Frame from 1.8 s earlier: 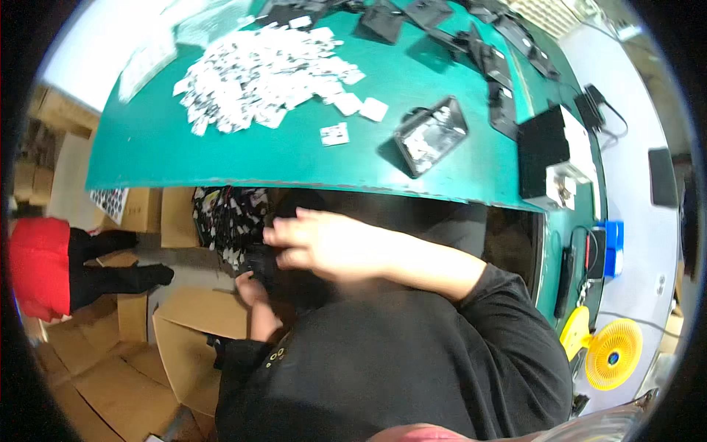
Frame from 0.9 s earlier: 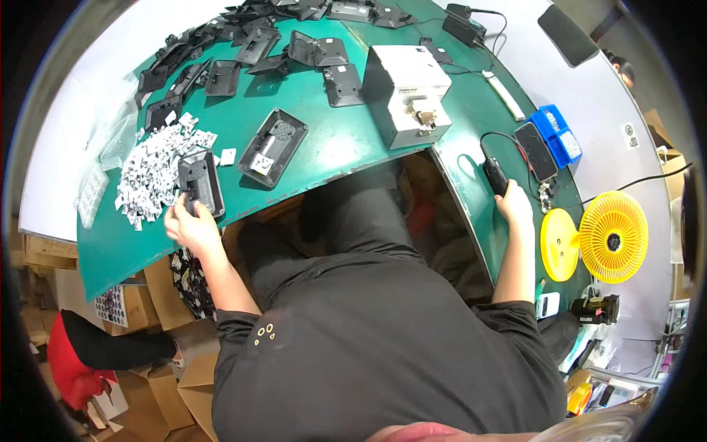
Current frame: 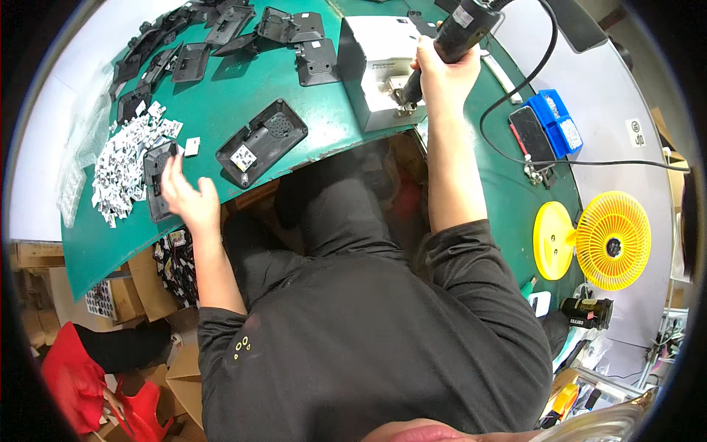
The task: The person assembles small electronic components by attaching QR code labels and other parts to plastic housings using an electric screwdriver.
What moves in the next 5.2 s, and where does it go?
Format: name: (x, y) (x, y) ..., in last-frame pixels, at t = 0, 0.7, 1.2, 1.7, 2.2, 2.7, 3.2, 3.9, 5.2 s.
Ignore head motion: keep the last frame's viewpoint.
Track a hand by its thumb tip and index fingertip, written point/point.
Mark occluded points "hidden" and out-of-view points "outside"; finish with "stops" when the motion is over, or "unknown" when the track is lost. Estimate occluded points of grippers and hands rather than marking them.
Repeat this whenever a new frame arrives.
black electric screwdriver: (453, 42) (433, 118) (365, 154) (365, 164) (363, 228) (359, 241) (365, 198) (248, 137) (209, 51)
black plastic housing: (161, 180) (172, 176) (257, 98) (247, 104) stops
small white circuit board: (173, 184) (173, 184) (173, 184) (173, 184) (173, 184) (173, 184) (173, 184) (196, 186) (237, 115)
left hand: (198, 179)/(177, 156) (148, 190)/(142, 185) (236, 105)/(226, 90) (213, 235)/(187, 217) (273, 276)/(256, 257) (234, 177)/(210, 163) (228, 162)/(217, 149) (206, 197)/(189, 181) (233, 121)/(230, 116)
right hand: (421, 39)/(439, 29) (452, 90)/(475, 64) (397, 123)/(424, 85) (396, 113)/(416, 74) (400, 145)/(419, 93) (402, 151)/(428, 102) (410, 140)/(438, 99) (349, 110)/(371, 68) (222, 71)/(237, 32)

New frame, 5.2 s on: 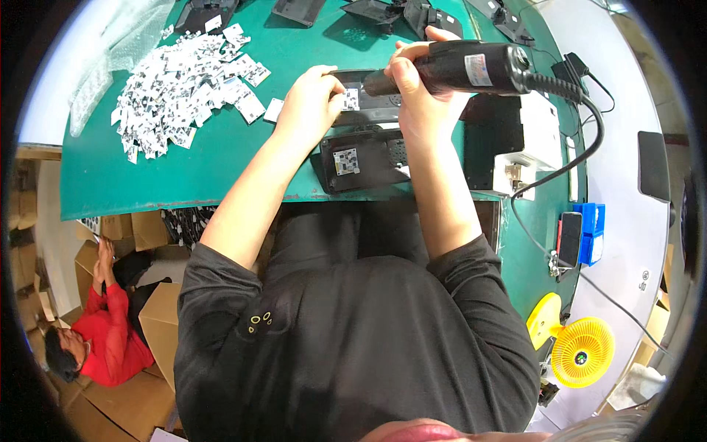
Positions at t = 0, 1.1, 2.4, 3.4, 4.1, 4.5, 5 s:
black electric screwdriver: (447, 70) (410, 81) (576, 273) (595, 209) (589, 231) (583, 245) (586, 253)
black plastic housing: (367, 159) (367, 159) (382, 158) hidden hidden hidden hidden
black plastic housing: (365, 98) (354, 103) (392, 137) hidden hidden hidden hidden
black plastic housing: (416, 13) (416, 13) (416, 13) (416, 13) (416, 13) (416, 13) (407, 28)
black plastic housing: (372, 11) (372, 11) (372, 11) (372, 11) (372, 11) (372, 11) (348, 18)
left hand: (339, 100)/(337, 92) (340, 95)/(340, 88) (343, 158)/(332, 122) (191, 318)/(187, 304) (254, 276)/(259, 259) (362, 34)/outside (370, 46)/(375, 41)
right hand: (390, 61)/(433, 27) (350, 80)/(364, 64) (582, 259)/(612, 260) (590, 186)/(604, 181) (586, 210)/(599, 197) (575, 227)/(594, 210) (585, 237)/(600, 221)

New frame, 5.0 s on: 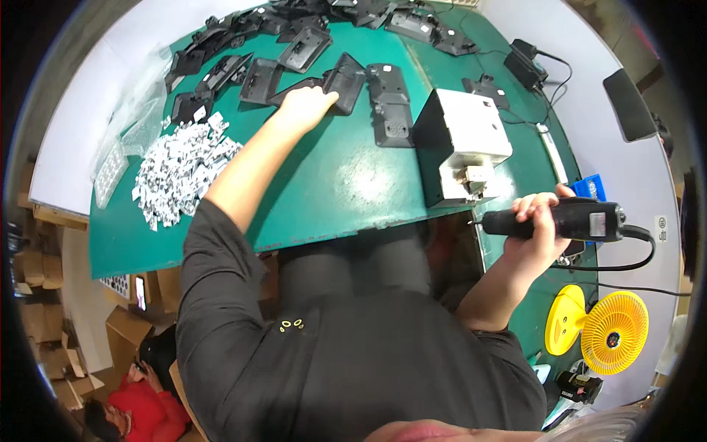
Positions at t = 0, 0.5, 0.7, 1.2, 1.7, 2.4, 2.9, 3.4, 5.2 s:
black electric screwdriver: (552, 220) (528, 212) (524, 215) (519, 214) (531, 216) (505, 213) (453, 198) (430, 204) (333, 265)
black plastic housing: (345, 83) (340, 208) (340, 210) (343, 209) (343, 209) (343, 209) (343, 209) (343, 209) (345, 200)
black plastic housing: (296, 91) (296, 171) (291, 174) (307, 142) (334, 155) (329, 158) stops
small white circuit board: (252, 185) (252, 185) (252, 185) hidden hidden (252, 200) (255, 223) (261, 218) (321, 215)
left hand: (322, 109)/(326, 103) (294, 207)/(304, 195) (283, 215)/(299, 199) (301, 152)/(304, 127) (295, 160)/(300, 124) (253, 207)/(247, 190) (254, 221)/(244, 220) (258, 221)/(253, 216) (320, 213)/(315, 210)
right hand: (542, 204)/(559, 182) (518, 199)/(537, 169) (513, 200)/(532, 170) (504, 197)/(526, 166) (515, 200)/(536, 169) (491, 196)/(510, 163) (435, 187)/(451, 144) (407, 200)/(431, 152) (311, 246)/(310, 230)

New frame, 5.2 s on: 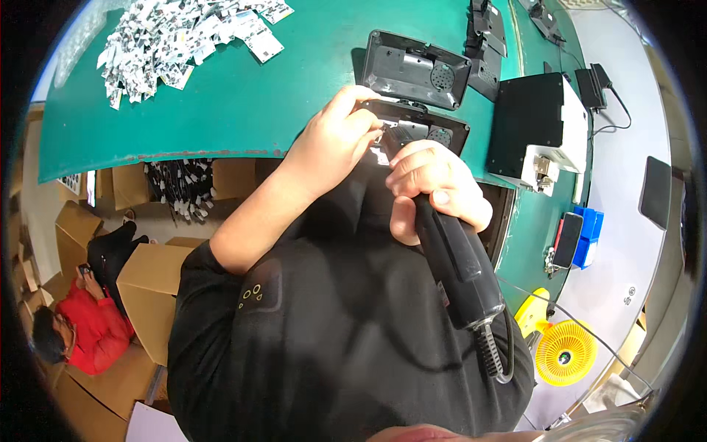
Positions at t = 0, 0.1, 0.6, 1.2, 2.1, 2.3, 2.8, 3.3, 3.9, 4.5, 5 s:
black electric screwdriver: (447, 243) (446, 238) (459, 211) (580, 271) (597, 231) (597, 239) (586, 226) (577, 221) (535, 190) (483, 139) (463, 137)
black plastic housing: (418, 128) (415, 127) (421, 122) (416, 104) (404, 3) stops
black plastic housing: (415, 70) (415, 70) (415, 70) (415, 70) (410, 72) (398, 92) (396, 105) (396, 105) (397, 106) (391, 100) (377, 103)
small white circuit board: (382, 135) (377, 136) (380, 134) (377, 92) (390, 13) stops
small white circuit board: (264, 45) (264, 45) (264, 45) (264, 45) (264, 45) (264, 45) (277, 65) (295, 107) (370, 110) (369, 109) (367, 115)
left hand: (373, 129)/(371, 124) (372, 130)/(370, 124) (374, 131)/(373, 122) (368, 86)/(367, 66) (372, 46)/(372, 22) (362, 66)/(362, 50) (266, 69)/(259, 60) (284, 104)/(279, 95) (358, 103)/(355, 94) stops
right hand: (394, 190)/(445, 186) (393, 179)/(445, 178) (397, 162)/(445, 160) (584, 259)/(613, 258) (603, 206)/(608, 200) (603, 220)/(610, 207) (584, 202)/(597, 189) (564, 200)/(588, 174) (508, 170)/(544, 137) (431, 119)/(472, 84) (381, 105)/(405, 87)

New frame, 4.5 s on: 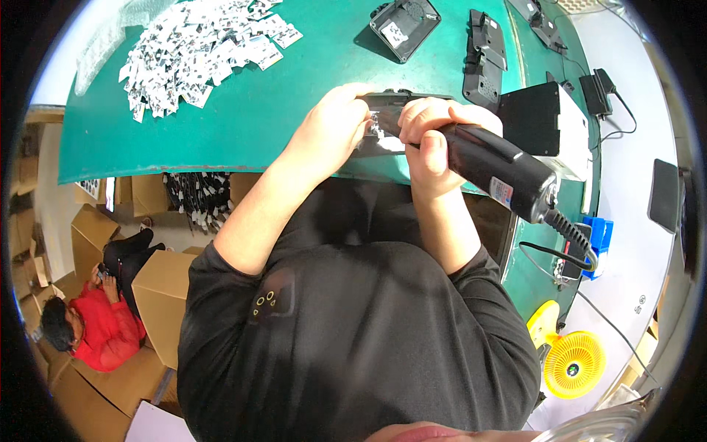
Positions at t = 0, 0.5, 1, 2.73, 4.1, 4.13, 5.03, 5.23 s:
black electric screwdriver: (470, 155) (455, 154) (621, 272) (612, 261) (603, 283) (603, 285) (597, 275) (598, 277)
black plastic housing: (404, 25) (404, 25) (410, 5) hidden hidden hidden hidden hidden
black plastic housing: (395, 119) (383, 122) (418, 28) hidden hidden hidden hidden hidden
black plastic housing: hidden hidden outside outside (415, 125) (411, 134) (415, 156) (415, 156)
black plastic housing: outside outside outside outside (346, 81) (349, 82) (350, 65) (350, 65)
small white circuit board: (373, 128) (372, 134) (401, 33) hidden hidden hidden hidden hidden
left hand: (367, 122)/(363, 115) (366, 122)/(364, 114) (406, 26)/(395, 2) (158, 265)/(144, 266) (375, 99)/(394, 105) (371, 105)/(390, 112) (380, 126)/(388, 111) (295, 75)/(286, 59)
right hand: (421, 138)/(459, 104) (380, 127)/(400, 109) (629, 252)/(643, 245) (619, 250)/(633, 224) (604, 281)/(623, 255) (604, 282)/(623, 255) (605, 272)/(623, 245) (604, 276)/(623, 249)

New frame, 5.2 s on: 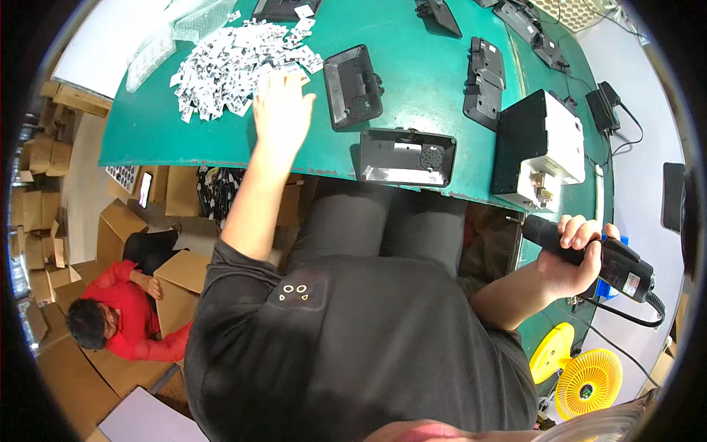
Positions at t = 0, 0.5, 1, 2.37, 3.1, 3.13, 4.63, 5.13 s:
black electric screwdriver: (589, 253) (579, 232) (497, 144) (459, 167) (539, 215) (542, 217) (549, 220) (570, 240)
open cardboard box: (180, 296) (180, 296) (180, 296) (210, 332) (207, 297) stops
left hand: (311, 94)/(303, 82) (298, 95)/(294, 96) (210, 225)/(192, 222) (244, 280)/(242, 280) (267, 222)/(257, 203) (276, 216)/(267, 197) (387, 185)/(374, 154) (461, 175)/(463, 170)
right hand: (595, 250)/(612, 220) (592, 223)/(596, 206) (553, 114)/(548, 89) (513, 136)/(510, 111) (567, 224)/(582, 192) (569, 229)/(584, 196) (582, 240)/(592, 209) (593, 261)/(608, 230)

